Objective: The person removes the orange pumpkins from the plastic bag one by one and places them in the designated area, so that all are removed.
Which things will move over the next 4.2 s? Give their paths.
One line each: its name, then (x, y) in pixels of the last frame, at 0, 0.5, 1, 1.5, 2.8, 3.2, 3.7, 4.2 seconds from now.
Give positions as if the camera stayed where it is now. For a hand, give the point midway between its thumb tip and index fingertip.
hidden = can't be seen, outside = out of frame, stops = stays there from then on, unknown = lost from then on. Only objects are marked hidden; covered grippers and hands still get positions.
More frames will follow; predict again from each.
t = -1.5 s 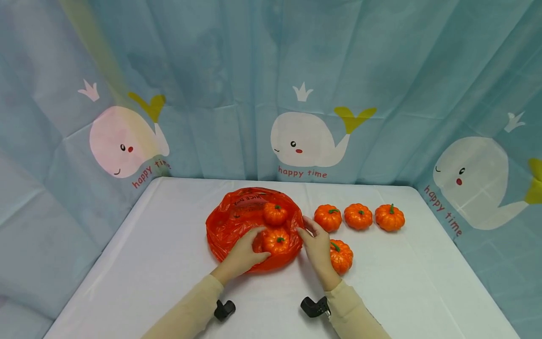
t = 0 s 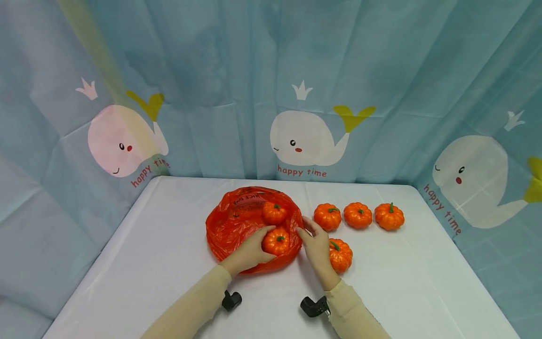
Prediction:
small orange pumpkin: (277, 241) (276, 241) (276, 240) hidden (266, 237) (262, 236) (257, 235) (256, 236)

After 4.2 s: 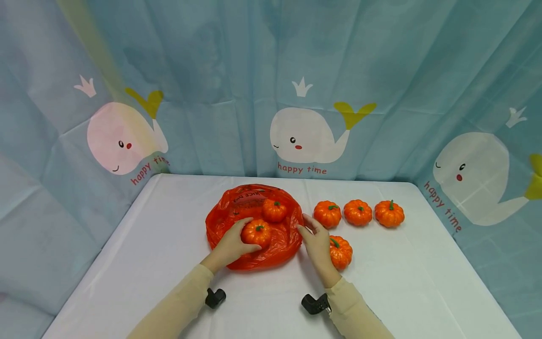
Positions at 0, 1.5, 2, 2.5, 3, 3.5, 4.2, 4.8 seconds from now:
left hand: (252, 233) (252, 235) (251, 233) (235, 216) (211, 208) (204, 212) (203, 215) (203, 216)
right hand: (295, 220) (295, 221) (295, 221) (295, 220) (295, 220) (295, 219) (293, 214) (256, 223)

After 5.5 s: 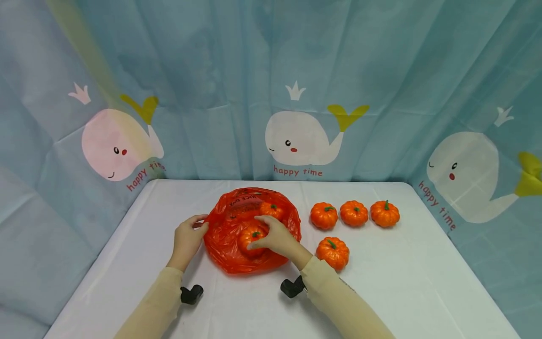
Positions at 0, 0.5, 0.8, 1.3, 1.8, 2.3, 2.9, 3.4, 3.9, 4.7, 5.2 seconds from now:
small orange pumpkin: (252, 242) (253, 241) (252, 240) (252, 239) (257, 231) (278, 224) (312, 223) (347, 225) (370, 239) (370, 248) (369, 248)
right hand: (245, 233) (247, 236) (247, 239) (246, 238) (250, 230) (271, 224) (309, 221) (345, 225) (369, 239) (369, 247) (376, 240)

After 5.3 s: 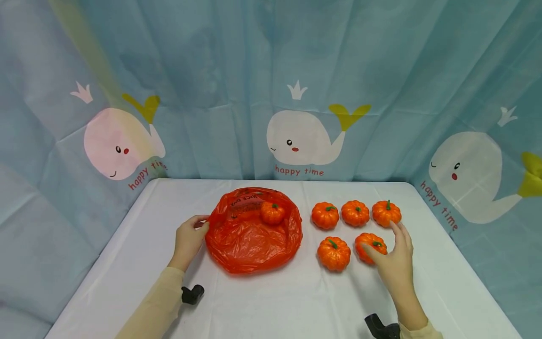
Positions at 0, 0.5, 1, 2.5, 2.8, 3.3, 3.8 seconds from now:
right hand: (373, 234) (302, 216) (268, 213) (262, 213) (258, 217) (260, 211) (260, 211)

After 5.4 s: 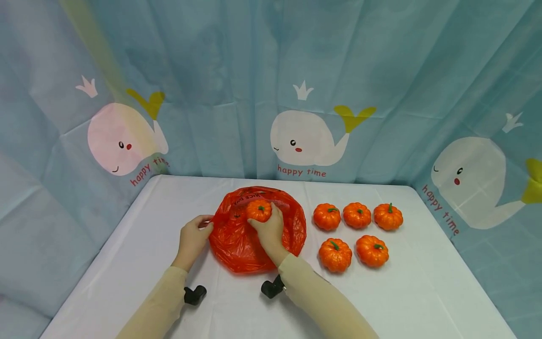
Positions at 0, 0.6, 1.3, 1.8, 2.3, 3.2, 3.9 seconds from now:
small orange pumpkin: (259, 211) (260, 213) (269, 216) (282, 215) (308, 216) (356, 218) (410, 235)
right hand: (255, 210) (255, 211) (265, 213) (280, 214) (307, 214) (359, 216) (417, 234)

